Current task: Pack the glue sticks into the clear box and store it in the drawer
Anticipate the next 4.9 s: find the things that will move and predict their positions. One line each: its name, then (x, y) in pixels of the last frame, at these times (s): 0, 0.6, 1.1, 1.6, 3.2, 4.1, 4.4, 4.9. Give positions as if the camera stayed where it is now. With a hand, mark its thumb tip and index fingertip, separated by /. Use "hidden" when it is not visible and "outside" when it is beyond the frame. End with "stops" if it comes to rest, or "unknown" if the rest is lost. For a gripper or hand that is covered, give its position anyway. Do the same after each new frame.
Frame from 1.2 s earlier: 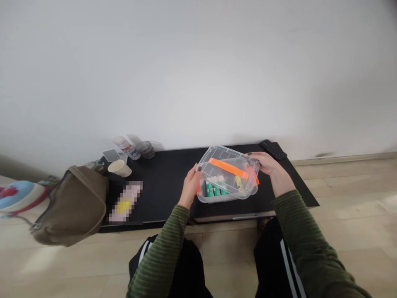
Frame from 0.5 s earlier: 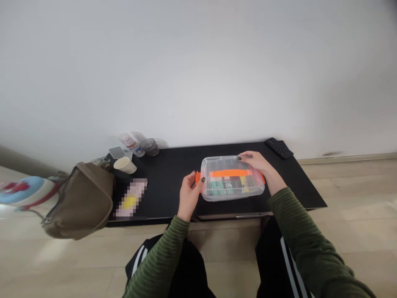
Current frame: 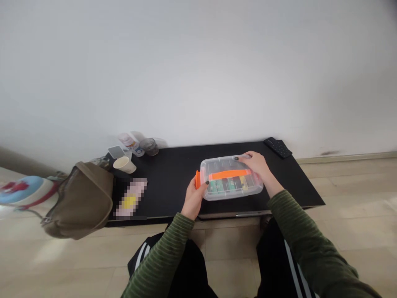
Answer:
clear plastic box with orange latches: (231, 180) (232, 182) (229, 181) (231, 181) (229, 186) (227, 187) (226, 196) (237, 236)
clear lid with orange handle: (230, 174) (231, 176) (229, 175) (230, 174) (229, 176) (227, 179) (226, 188) (237, 231)
drawer with pale lilac interior: (236, 214) (236, 214) (236, 214) (236, 214) (248, 211) (250, 234) (254, 245) (260, 254)
right hand: (238, 159)/(242, 157) (251, 175)/(250, 177) (252, 172)/(252, 169) (252, 171)/(251, 167) (247, 208)/(245, 209) (252, 257)/(258, 260) (250, 296)/(252, 297) (271, 233)/(268, 219)

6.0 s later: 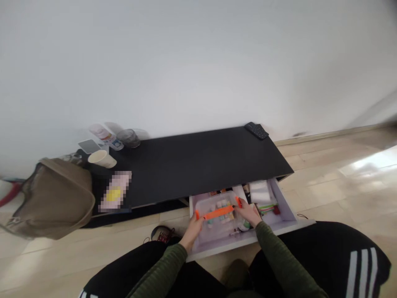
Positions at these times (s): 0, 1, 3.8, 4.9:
clear plastic box with orange latches: (218, 217) (215, 202) hidden (220, 216)
clear lid with orange handle: (218, 213) (215, 197) hidden (219, 212)
drawer with pale lilac interior: (242, 218) (238, 206) (237, 195) (242, 213)
left hand: (204, 217)/(204, 212) (221, 240)/(223, 235) (221, 208)/(218, 187) (237, 272)/(240, 261)
right hand: (236, 207)/(235, 201) (237, 230)/(239, 237) (230, 211)/(233, 214) (231, 207)/(233, 199)

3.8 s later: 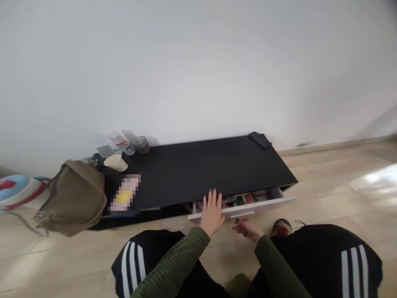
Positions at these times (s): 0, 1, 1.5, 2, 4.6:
clear plastic box with orange latches: hidden (223, 224) (250, 214) (233, 174) (205, 163)
clear lid with orange handle: hidden (222, 220) (246, 209) (232, 169) (257, 144)
drawer with pale lilac interior: (241, 204) (245, 223) (242, 228) hidden (226, 188)
left hand: (224, 216)/(221, 194) (240, 285)/(243, 274) (234, 252)/(238, 255) unknown
right hand: (233, 220)/(237, 223) (234, 215)/(236, 207) (261, 202)/(264, 189) (254, 160)/(256, 156) (268, 144)/(273, 142)

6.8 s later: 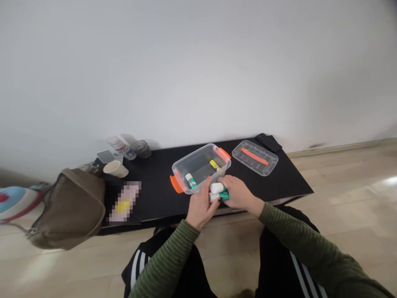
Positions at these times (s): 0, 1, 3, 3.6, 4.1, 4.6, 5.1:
green glue stick: (190, 180) (190, 180) (195, 183) (222, 193) (240, 188) (247, 176) (248, 175)
green glue stick: (222, 196) (241, 173) stops
green glue stick: (221, 188) (245, 168) stops
yellow glue stick: (215, 166) (215, 166) (198, 177) (220, 184) (232, 182) (242, 172) (251, 167)
yellow glue cap: (213, 163) (213, 163) hidden (216, 185) (224, 182) (227, 176) (239, 187)
left hand: (215, 195)/(211, 178) (237, 186)/(233, 182) (214, 198)/(216, 188) (211, 183)/(220, 185) (228, 181)/(228, 185) (229, 175)/(230, 177) (239, 190)/(235, 186)
right hand: (222, 194)/(216, 183) (242, 181)/(246, 171) (199, 177)/(199, 175) (229, 191)/(221, 180) (239, 181)/(235, 178) (251, 172)/(246, 169) (248, 173)/(252, 167)

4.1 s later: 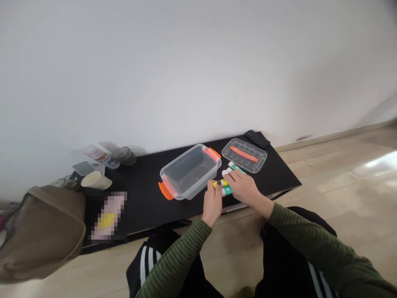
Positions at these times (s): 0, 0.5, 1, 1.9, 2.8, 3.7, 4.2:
green glue stick: (227, 190) (233, 177) stops
green glue stick: (228, 172) (228, 172) (228, 172) (236, 177) (233, 178) (225, 177) (225, 177)
yellow glue stick: (222, 183) (232, 172) (242, 165) (239, 167) stops
yellow glue cap: (215, 184) (217, 177) (230, 187) (219, 179) stops
left hand: (218, 183)/(219, 186) (219, 176)/(220, 178) (230, 190)/(227, 186) (221, 181)/(215, 172) (210, 188)/(203, 177) (200, 171)/(205, 198) (215, 185)/(211, 179)
right hand: (229, 181)/(225, 178) (241, 171)/(235, 168) (239, 172)/(243, 165) (234, 176)/(240, 163) (237, 189)/(234, 170) (235, 164)/(241, 186) (235, 183)/(241, 184)

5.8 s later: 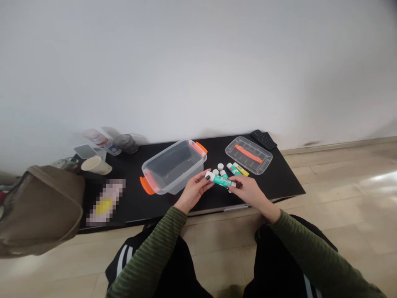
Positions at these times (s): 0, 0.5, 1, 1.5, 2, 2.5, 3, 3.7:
green glue stick: (223, 181) (218, 187) (214, 186) (209, 183) (210, 184) stops
yellow glue stick: (241, 170) (241, 170) (241, 170) (238, 167) (240, 168) (238, 168) (231, 171) (229, 175)
yellow glue cap: (219, 178) (219, 178) (219, 178) (219, 178) (219, 178) (218, 180) (215, 169) (217, 172)
left hand: (210, 177)/(211, 170) (210, 178)/(212, 172) (215, 181)/(214, 181) (211, 180)/(207, 177) (216, 179)/(217, 175) (219, 181)/(219, 179) (214, 168)/(214, 168) (216, 172)/(215, 170)
right hand: (229, 187)/(227, 183) (222, 192)/(222, 192) (214, 192)/(216, 193) (238, 174)/(237, 173) (247, 171)/(244, 171) (244, 173)/(243, 173) (235, 178)/(234, 173) (231, 179)/(228, 174)

